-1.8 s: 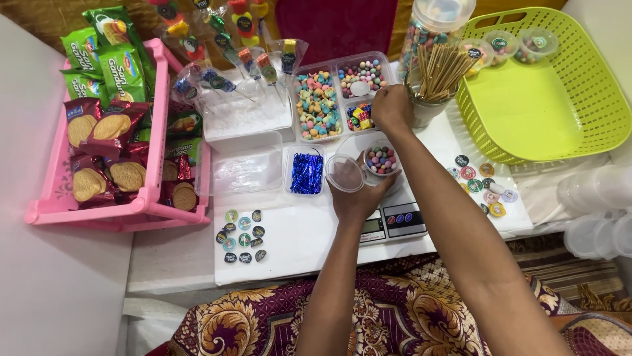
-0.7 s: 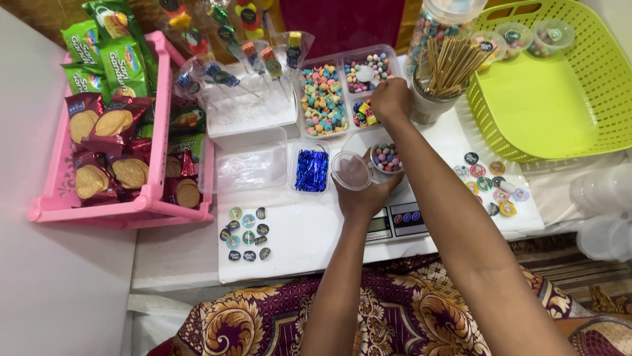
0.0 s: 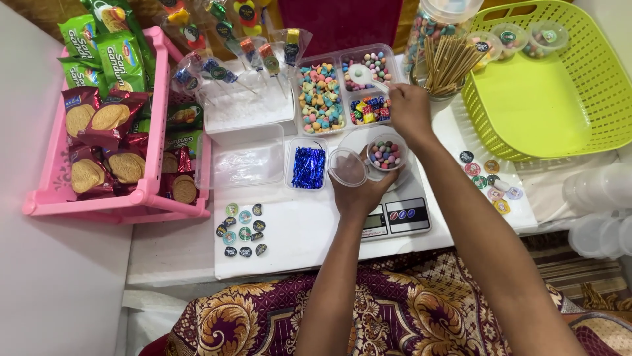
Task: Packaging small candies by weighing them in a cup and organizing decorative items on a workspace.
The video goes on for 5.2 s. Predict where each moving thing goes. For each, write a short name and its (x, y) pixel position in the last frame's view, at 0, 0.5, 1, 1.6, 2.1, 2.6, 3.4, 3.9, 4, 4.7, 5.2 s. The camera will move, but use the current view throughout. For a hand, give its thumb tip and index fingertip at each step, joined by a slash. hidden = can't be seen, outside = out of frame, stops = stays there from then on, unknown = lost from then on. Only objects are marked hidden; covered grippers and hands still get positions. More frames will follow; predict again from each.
white plastic spoon: (373, 81) (404, 148) (417, 156) (418, 151) (447, 150) (425, 165) (449, 171) stops
clear lidded cup of pastel candies: (385, 155) (384, 157) (383, 156) (384, 154) (384, 155) (384, 155) (384, 153) (388, 158) (389, 160) (382, 168) (391, 180)
small green candy ball: (358, 73) (382, 139) hidden hidden hidden hidden hidden hidden hidden hidden hidden
left hand: (401, 170)/(373, 149) (399, 170)/(372, 149) (401, 170)/(371, 147) (401, 170)/(371, 148) (400, 171)/(370, 147) (400, 171)/(370, 147) (393, 174)/(370, 149) (407, 180)/(374, 152) (408, 183)/(375, 154) (360, 161)/(369, 161) (385, 175)/(383, 174)
right hand: (392, 93)/(381, 97) (438, 154)/(426, 153) (444, 163)/(435, 162) (441, 156)/(438, 151) (464, 160)/(458, 152) (439, 185)/(441, 177) (385, 193)/(395, 160) (403, 168)/(399, 158) (402, 170)/(400, 156) (397, 170)/(403, 144) (401, 158)/(384, 161)

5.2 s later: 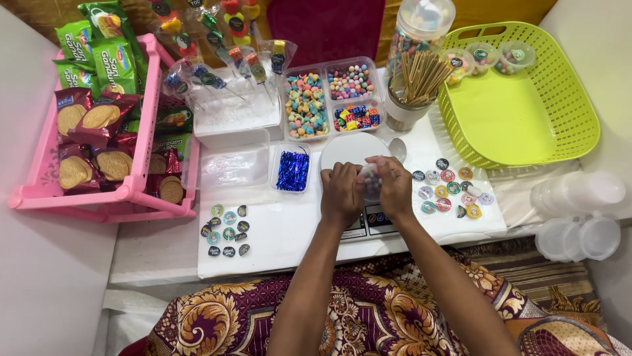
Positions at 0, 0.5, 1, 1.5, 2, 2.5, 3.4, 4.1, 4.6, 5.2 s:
clear lidded cup of pastel candies: (370, 180) (365, 178) (365, 179) (366, 181) (362, 178) (356, 175) (358, 175) (356, 178) (356, 177) (357, 169)
left hand: (364, 175)/(364, 175) (359, 171)/(360, 175) (367, 177)/(357, 177) (370, 183)/(359, 179) (344, 169)/(352, 176) (332, 164)/(350, 173) (337, 164)/(350, 175) (343, 166)/(349, 178) (336, 165)/(348, 179) (378, 189)/(351, 152)
right hand: (379, 159)/(364, 162) (369, 164)/(363, 164) (377, 164)/(359, 179) (381, 158)/(363, 168) (367, 169)/(359, 154) (366, 184)/(359, 164) (370, 161)/(358, 173) (364, 155)/(358, 173) (373, 157)/(350, 167) (376, 156)/(365, 160)

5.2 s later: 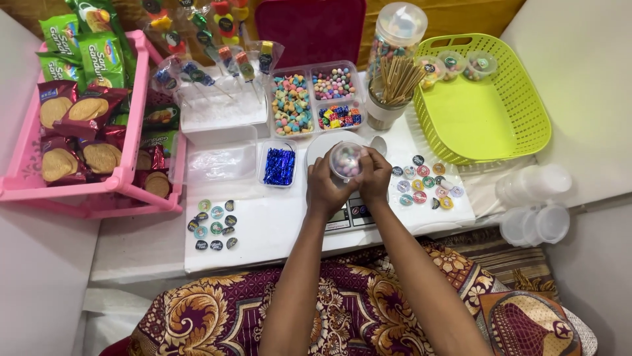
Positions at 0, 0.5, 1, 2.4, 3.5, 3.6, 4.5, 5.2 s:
clear lidded cup of pastel candies: (346, 162) (343, 161) (413, 123) (361, 164) (353, 157) stops
round dark sticker: (230, 206) (230, 206) (230, 206) (230, 206) (230, 206) (230, 206) (237, 207) (356, 156)
left hand: (366, 180)/(340, 147) (363, 174)/(336, 162) (374, 174)/(348, 151) (375, 182)/(350, 147) (366, 172)/(338, 153) (366, 171)/(339, 153) (367, 172)/(339, 152) (362, 177)/(341, 141)
right hand: (363, 151)/(353, 155) (361, 159)/(350, 155) (430, 121)/(416, 125) (371, 157)/(364, 160) (232, 203)/(242, 203) (231, 204)/(239, 204) (236, 209)/(241, 209) (361, 155)/(359, 151)

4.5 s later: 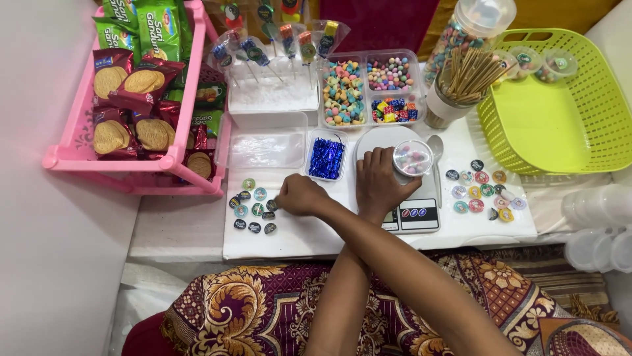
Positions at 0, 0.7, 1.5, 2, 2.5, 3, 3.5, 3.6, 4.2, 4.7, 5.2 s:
clear lidded cup of pastel candies: (412, 160) (411, 161) (419, 157) (420, 157) (418, 156) (417, 157) (418, 158) (419, 157) (415, 157) (529, 101) (507, 100)
round dark sticker: (278, 200) (412, 158) (416, 152) (418, 155) (418, 154) (416, 154) (418, 154) (419, 154) (415, 154) (527, 100) (507, 96)
left hand: (424, 177)/(394, 153) (417, 182)/(398, 141) (419, 176)/(413, 151) (418, 175)/(413, 156) (413, 174)/(416, 157) (414, 175)/(417, 158) (416, 177)/(413, 150) (416, 177)/(413, 150) (417, 175)/(393, 141) stops
right hand: (280, 203)/(284, 203) (419, 158)/(417, 153) (417, 152)/(435, 133) (425, 150)/(428, 142) (423, 151)/(424, 152) (419, 156)/(422, 154) (419, 157)/(423, 157) (418, 156)/(422, 155) (422, 156)/(425, 148) (538, 114)/(548, 105) (514, 104)/(507, 106)

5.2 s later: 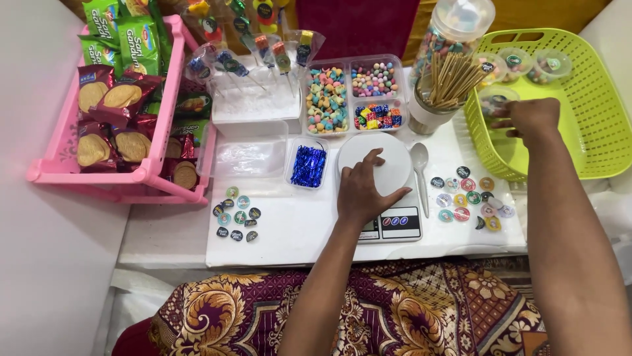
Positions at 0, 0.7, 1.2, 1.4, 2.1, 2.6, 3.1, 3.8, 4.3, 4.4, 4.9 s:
white plastic spoon: (421, 173) (421, 173) (421, 173) (421, 173) (421, 173) (421, 173) (421, 173) (421, 173) (418, 180) (417, 181) (407, 179)
clear plastic cup with hinged lid: hidden hidden hidden hidden hidden hidden (476, 176) (390, 174) (382, 166) stops
left hand: (409, 189)/(380, 149) (404, 188)/(384, 163) (404, 188)/(384, 164) (403, 188)/(384, 164) (403, 188)/(383, 165) (403, 188)/(383, 166) (415, 200)/(393, 180) (405, 194)/(383, 157) (395, 183)/(374, 154) stops
right hand: (507, 109)/(500, 110) (604, 148)/(610, 147) (580, 193)/outside (586, 201)/outside (612, 198)/outside outside (503, 187)/(493, 153) (414, 176)/(402, 156) (424, 193)/(434, 192) (422, 195)/(431, 195) (420, 184)/(423, 183)

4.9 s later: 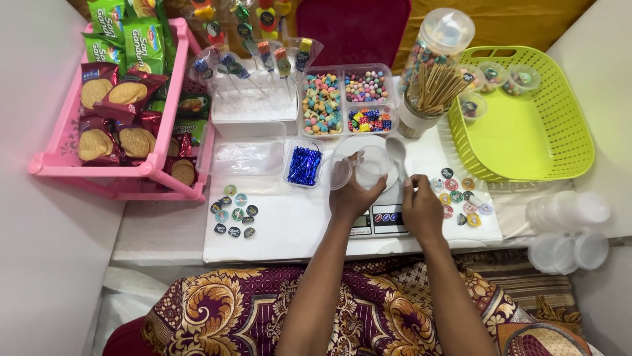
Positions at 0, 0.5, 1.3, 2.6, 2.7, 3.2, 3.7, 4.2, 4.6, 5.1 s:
white plastic spoon: (402, 167) (391, 112) (357, 91) (373, 101) (377, 110) (396, 160) (391, 168) (388, 167) (380, 165) (398, 105)
small blue candy ball: hidden hidden hidden (366, 100) (367, 106) (369, 163) hidden hidden hidden (378, 170)
right hand: (408, 183)/(411, 183) (408, 150)/(406, 129) (375, 109)/(383, 113) (392, 122)/(386, 128) (399, 128)/(389, 135) (414, 177)/(408, 184) (407, 181)/(406, 179) (404, 183)/(403, 181) (403, 179)/(404, 178) (414, 129)/(414, 121)

